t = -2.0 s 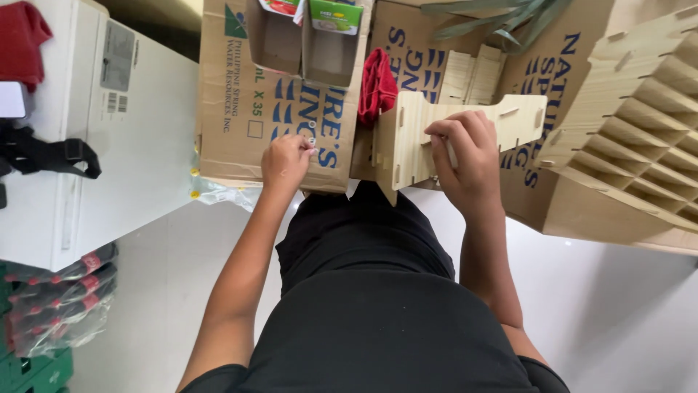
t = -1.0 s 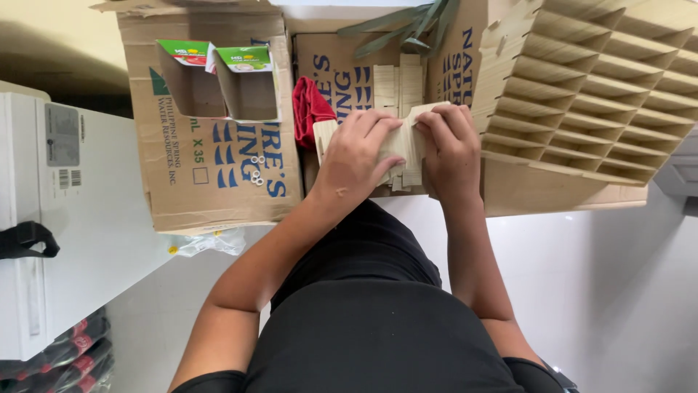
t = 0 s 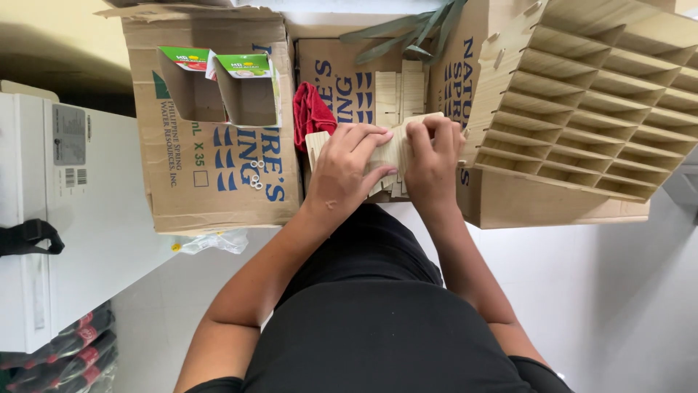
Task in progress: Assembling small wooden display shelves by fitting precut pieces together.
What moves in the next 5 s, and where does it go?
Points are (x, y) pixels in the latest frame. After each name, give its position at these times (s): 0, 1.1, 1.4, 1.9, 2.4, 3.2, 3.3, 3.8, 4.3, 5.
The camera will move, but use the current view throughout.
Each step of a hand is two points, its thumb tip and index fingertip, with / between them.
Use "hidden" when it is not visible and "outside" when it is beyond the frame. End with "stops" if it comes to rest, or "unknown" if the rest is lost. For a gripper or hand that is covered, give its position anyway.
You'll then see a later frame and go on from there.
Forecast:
slotted wooden side panel: (380, 151) (370, 144) (370, 144) (372, 145) (383, 151) (376, 157) (376, 155) (364, 160) (354, 158) (351, 158)
partly assembled wooden shelf frame: (297, 182) (297, 182) (297, 182) hidden hidden (368, 137) (364, 133) (355, 132) (345, 134) (338, 135)
left hand: (393, 171)/(389, 133) (275, 177)/(271, 176) (274, 170)/(271, 166) (386, 180)/(376, 132) (396, 183)/(382, 126) (397, 194)/(372, 141) (395, 192)/(369, 139) (377, 200)/(357, 145) (365, 199)/(346, 144) (366, 198)/(344, 145)
right hand: (411, 135)/(409, 128) (351, 181)/(342, 179) (360, 178)/(354, 175) (438, 124)/(446, 104) (441, 123)/(446, 116) (434, 131)/(437, 122) (431, 132)/(433, 119) (426, 142)/(434, 137) (420, 144)/(417, 141) (407, 141)/(415, 127)

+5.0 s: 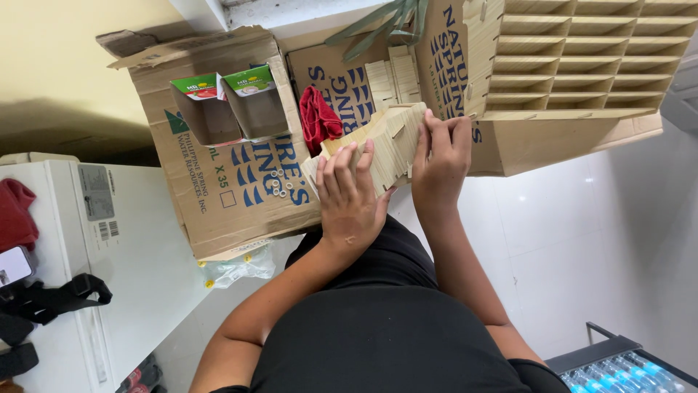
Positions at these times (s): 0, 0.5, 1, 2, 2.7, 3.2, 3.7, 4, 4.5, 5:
slotted wooden side panel: (373, 153) (373, 153) (357, 130) (374, 124) (374, 105) (247, 165) (248, 191) (250, 191) (249, 190) (226, 218)
partly assembled wooden shelf frame: (360, 133) (358, 132) (379, 128) (416, 121) (404, 114) (362, 135) stops
left hand: (393, 188)/(366, 142) (391, 194)/(371, 147) (377, 161)/(346, 111) (394, 155)/(374, 94) (402, 130)/(359, 65) (273, 182)/(225, 156) (259, 212)/(225, 179) (262, 212)/(227, 179) (260, 210)/(230, 179) (277, 188)/(248, 168)
right hand: (423, 126)/(428, 111) (434, 123)/(440, 123) (430, 123)/(428, 123) (420, 117)/(423, 112) (419, 115)/(423, 112) (388, 130)/(393, 122) (287, 187)/(281, 183) (255, 210)/(233, 187) outside (463, 323)/(455, 311)

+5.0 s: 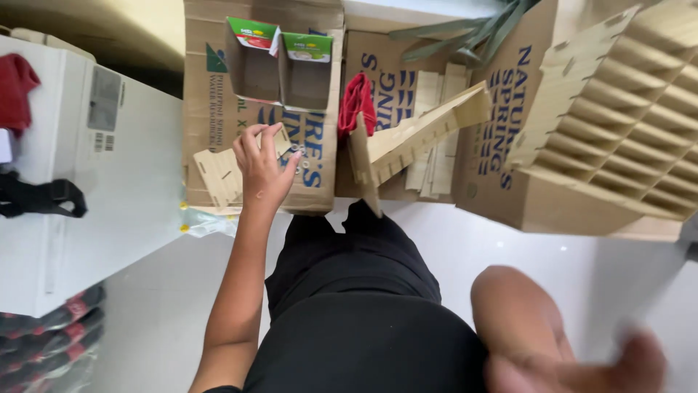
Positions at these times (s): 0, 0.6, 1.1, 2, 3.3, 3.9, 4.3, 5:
partly assembled wooden shelf frame: (406, 142) (408, 145) (403, 147) (382, 167) (373, 129) (404, 125) (406, 115) (410, 131)
red wiping cloth: (357, 104) (357, 104) (357, 104) (357, 104) (357, 104) (367, 113) (363, 115) (370, 36)
left hand: (299, 156)/(279, 126) (383, 189)/(344, 151) (350, 167)/(338, 134) (276, 191)/(271, 176) (289, 144)/(290, 129) (366, 99)/(374, 93) (368, 90)/(370, 90) (314, 44)/(301, 34)
right hand: (459, 357)/(454, 342) (467, 127)/(482, 83) (464, 146)/(476, 101) (389, 182)/(379, 180) (398, 167)/(396, 156) (410, 148)/(403, 136) (415, 136)/(406, 130) (434, 139)/(439, 118)

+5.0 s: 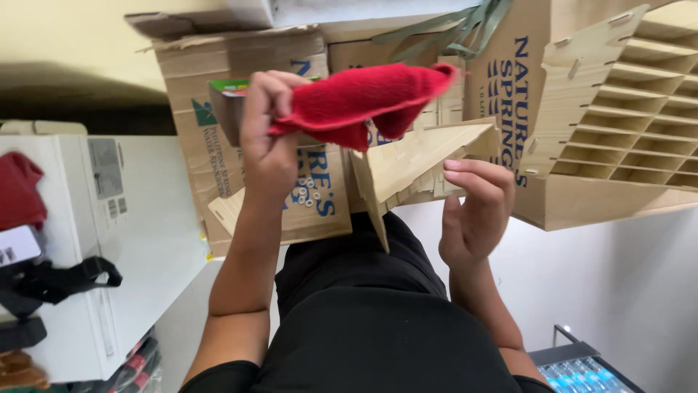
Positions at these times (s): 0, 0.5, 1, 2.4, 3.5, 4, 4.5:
slotted wooden side panel: (230, 210) (230, 210) (257, 193) (264, 217) (241, 188) (274, 183) (262, 234)
red wiping cloth: (360, 100) (261, 230) (292, 194) (232, 215) (295, 225) (241, 258) (274, 236)
left hand: (304, 116)/(290, 115) (255, 270)/(243, 254) (266, 229)/(231, 191) (226, 236)/(240, 196) (215, 207)/(187, 185) (250, 230)/(273, 231) (227, 225)/(243, 238)
right hand: (445, 194)/(447, 175) (286, 219)/(272, 193) (307, 249)/(326, 167) (220, 232)/(216, 175) (285, 218)/(300, 188) (231, 264)/(240, 221) (260, 227)/(263, 192)

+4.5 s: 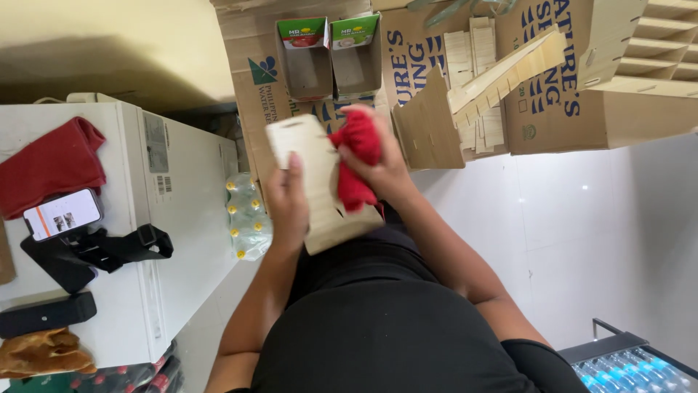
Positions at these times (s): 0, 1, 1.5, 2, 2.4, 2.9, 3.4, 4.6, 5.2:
slotted wooden side panel: (318, 186) (259, 121) (306, 148) (519, 121) (517, 92) (502, 91) (510, 91) (512, 83) (528, 81)
partly assembled wooden shelf frame: (471, 98) (471, 98) (471, 98) (471, 98) (471, 98) (471, 98) (471, 98) hidden (513, 91)
red wiping cloth: (359, 155) (322, 162) (333, 158) stops
left hand: (298, 162)/(308, 181) (242, 149)/(243, 135) (274, 151)/(274, 147) (466, 104)/(469, 77) (444, 139)/(440, 126) (445, 144)/(438, 129) (448, 121)/(436, 97) (470, 99)/(471, 65) (480, 98)/(505, 56)
right hand: (341, 151)/(348, 112) (313, 172)/(318, 124) (374, 158)/(369, 137) (553, 128)/(547, 114) (560, 88)/(550, 89) (541, 82)/(531, 87) (544, 81)/(536, 85) (514, 80)/(492, 81) (541, 73)/(573, 24)

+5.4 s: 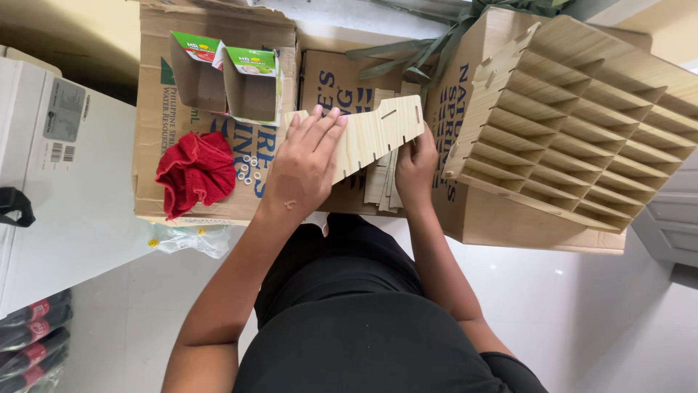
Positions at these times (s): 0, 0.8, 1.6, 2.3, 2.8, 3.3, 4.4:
slotted wooden side panel: (356, 138) (351, 140) (354, 139) (358, 133) (353, 147) (355, 135) (300, 156)
partly assembled wooden shelf frame: (406, 147) (406, 151) (403, 150) (382, 161) (359, 174) (360, 161) (354, 159)
left hand: (334, 151)/(341, 115) (353, 177)/(334, 114) (378, 158)/(396, 119) (382, 169)/(370, 103) (315, 228)/(287, 173) (321, 201)/(303, 162) (299, 154)/(295, 113)
right hand: (405, 135)/(405, 118) (403, 135)/(410, 110) (407, 135)/(412, 110) (409, 142)/(403, 101) (399, 143)/(403, 128) (399, 139)/(399, 125) (400, 158)/(407, 144)

